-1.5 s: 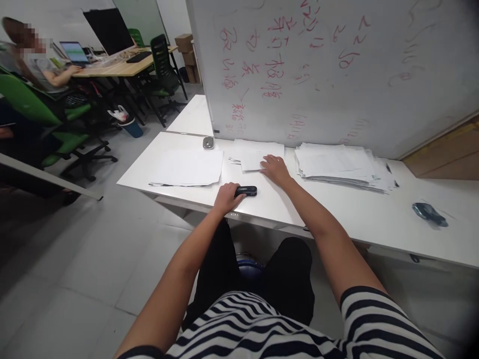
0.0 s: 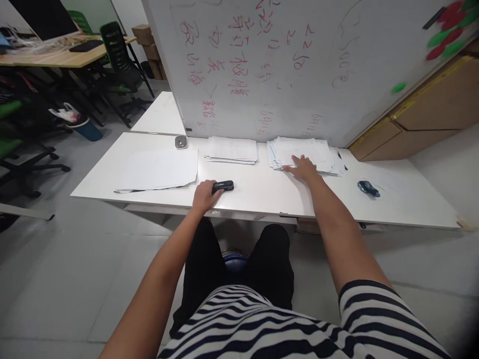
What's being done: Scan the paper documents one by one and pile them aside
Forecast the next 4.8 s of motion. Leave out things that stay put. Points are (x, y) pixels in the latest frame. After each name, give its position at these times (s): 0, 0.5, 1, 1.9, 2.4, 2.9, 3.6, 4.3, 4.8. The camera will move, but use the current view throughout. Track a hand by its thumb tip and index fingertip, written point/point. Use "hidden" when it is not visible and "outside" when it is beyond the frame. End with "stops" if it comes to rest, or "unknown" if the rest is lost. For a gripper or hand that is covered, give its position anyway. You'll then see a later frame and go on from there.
black stapler: (221, 185) (221, 186) (221, 185) (221, 185) (220, 185) (220, 185) (214, 192) (214, 192) (223, 191)
set of white paper sheets: (303, 153) (302, 153) (303, 153) (301, 152) (301, 151) (285, 174) (272, 201) (261, 209) (266, 227)
left hand: (222, 190)/(217, 184) (221, 190)/(217, 184) (222, 190)/(217, 184) (221, 190)/(217, 184) (221, 190)/(217, 184) (225, 194)/(221, 182) (238, 194)/(240, 190) (241, 201)/(240, 198) (223, 190)/(223, 185)
right hand: (284, 167)/(293, 156) (294, 160)/(294, 158) (285, 170)/(290, 158) (289, 165)/(291, 159) (293, 161)/(294, 162) (305, 201)/(293, 188) (294, 208)/(296, 201) (279, 212)/(278, 207) (283, 231)/(281, 225)

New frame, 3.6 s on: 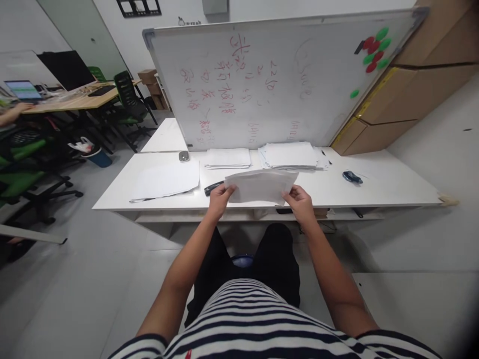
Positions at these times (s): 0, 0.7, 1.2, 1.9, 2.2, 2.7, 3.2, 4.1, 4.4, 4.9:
black stapler: (213, 187) (213, 187) (223, 189) (229, 196) (227, 195) (230, 194) (228, 194) (225, 191) stops
set of white paper sheets: (260, 185) (256, 198) (262, 214) (252, 209) (252, 210) (251, 208) (269, 205) (244, 163) (227, 155) (230, 155)
left hand: (235, 186)/(236, 184) (239, 196)/(238, 195) (224, 190)/(223, 186) (235, 191)/(234, 188) (238, 181)/(235, 182) (237, 179)/(235, 178) (221, 185)/(224, 191) (218, 184)/(220, 191) stops
right hand: (282, 193)/(284, 189) (273, 202)/(273, 199) (279, 219)/(278, 215) (267, 210)/(266, 207) (267, 213)/(266, 211) (265, 222)/(263, 223) (288, 216)/(286, 218) (261, 170)/(262, 174) (242, 157)/(243, 156) (279, 165)/(279, 158)

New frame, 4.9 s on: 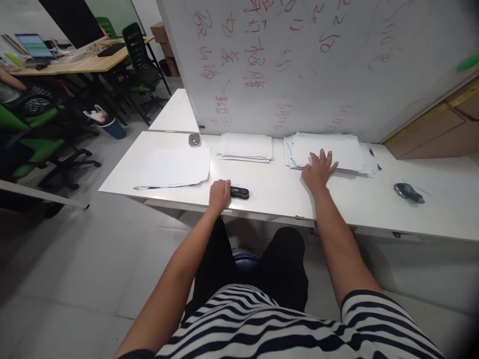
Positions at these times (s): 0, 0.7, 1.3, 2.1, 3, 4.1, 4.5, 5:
black stapler: (237, 192) (241, 191) (238, 196) (234, 206) (234, 206) (239, 196) stops
set of white paper sheets: (327, 151) (329, 149) (309, 154) (276, 240) (282, 192) (289, 232) (277, 230) (258, 223)
left hand: (228, 181)/(230, 189) (227, 180)/(230, 188) (228, 181)/(229, 189) (262, 219)/(255, 220) (265, 191)/(264, 180) (247, 200)/(242, 184) (238, 198)/(239, 189) (239, 200)/(239, 190)
right hand: (307, 164)/(310, 154) (315, 164)/(310, 159) (314, 169)/(309, 170) (300, 236)/(298, 243) (294, 193)/(302, 179) (300, 250)/(299, 242) (293, 245)/(291, 238) (271, 233)/(268, 226)

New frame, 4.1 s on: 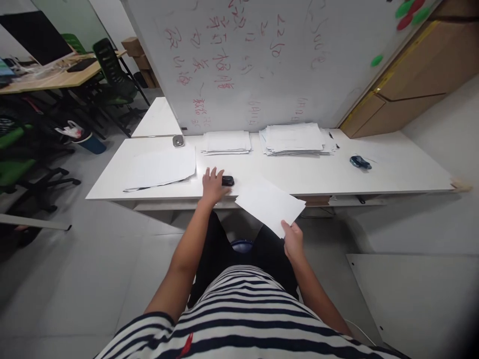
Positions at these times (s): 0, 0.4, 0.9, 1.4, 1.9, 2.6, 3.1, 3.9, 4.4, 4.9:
set of white paper sheets: (270, 205) (260, 205) (243, 201) (245, 198) (247, 200) (257, 203) (273, 199) (226, 140) stops
left hand: (232, 185)/(226, 173) (225, 185)/(224, 178) (225, 186)/(225, 179) (225, 163)/(219, 163) (230, 169)/(225, 166) (213, 169)/(220, 177) stops
right hand: (282, 220)/(282, 215) (275, 217)/(275, 212) (256, 209)/(254, 205) (259, 204)/(258, 201) (256, 211)/(254, 209) (276, 214)/(274, 214) (290, 215)/(288, 214) (242, 141)/(245, 140) (275, 151)/(279, 142) (273, 151)/(281, 145)

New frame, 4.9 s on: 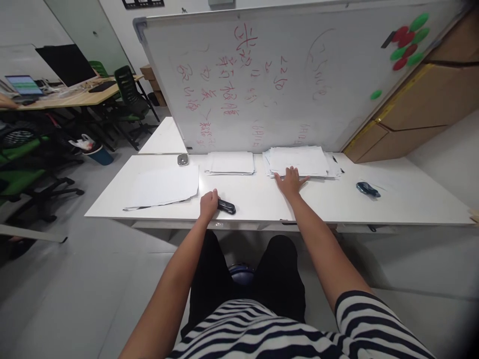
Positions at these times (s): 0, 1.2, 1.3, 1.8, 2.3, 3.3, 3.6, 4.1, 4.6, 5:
printed paper set with QR code: (298, 161) (298, 161) (298, 162) (295, 150) (284, 214) (274, 236) (271, 236) (274, 193) (266, 206) (267, 226)
left hand: (215, 190)/(220, 201) (215, 190)/(220, 201) (215, 190)/(220, 201) (215, 190)/(220, 201) (214, 189)/(220, 199) (253, 236)/(251, 239) (251, 236)/(248, 239) (249, 202)/(245, 198) (249, 209)/(249, 206) (227, 198)/(228, 197)
right hand: (278, 174)/(286, 168) (274, 178)/(278, 166) (274, 178)/(278, 167) (303, 159)/(298, 163) (307, 232)/(304, 229) (299, 241)/(298, 239) (292, 239)/(292, 237) (293, 203)/(296, 195) (280, 209)/(281, 204) (284, 236)/(283, 230)

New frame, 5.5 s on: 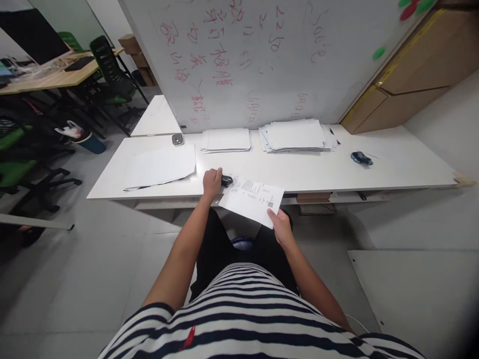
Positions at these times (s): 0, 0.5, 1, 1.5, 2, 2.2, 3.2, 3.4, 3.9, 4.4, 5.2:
black stapler: (223, 181) (223, 181) (223, 182) (223, 182) (222, 183) (223, 181) (210, 180) stops
printed paper set with QR code: (252, 200) (256, 200) (243, 199) (242, 200) (240, 203) (243, 201) (257, 159) (228, 140) stops
left hand: (221, 169)/(223, 179) (219, 168)/(223, 177) (223, 172)/(224, 177) (223, 174)/(225, 175) (222, 176)/(224, 179) (221, 176)/(223, 179) (215, 179)/(209, 176) stops
right hand: (268, 209)/(266, 204) (271, 210)/(270, 205) (256, 204)/(255, 201) (255, 206)/(254, 203) (249, 209)/(248, 210) (249, 211)/(247, 209) (269, 171)/(268, 172) (242, 146)/(242, 145) (275, 147)/(279, 138) (277, 150)/(285, 143) (289, 148)/(289, 145)

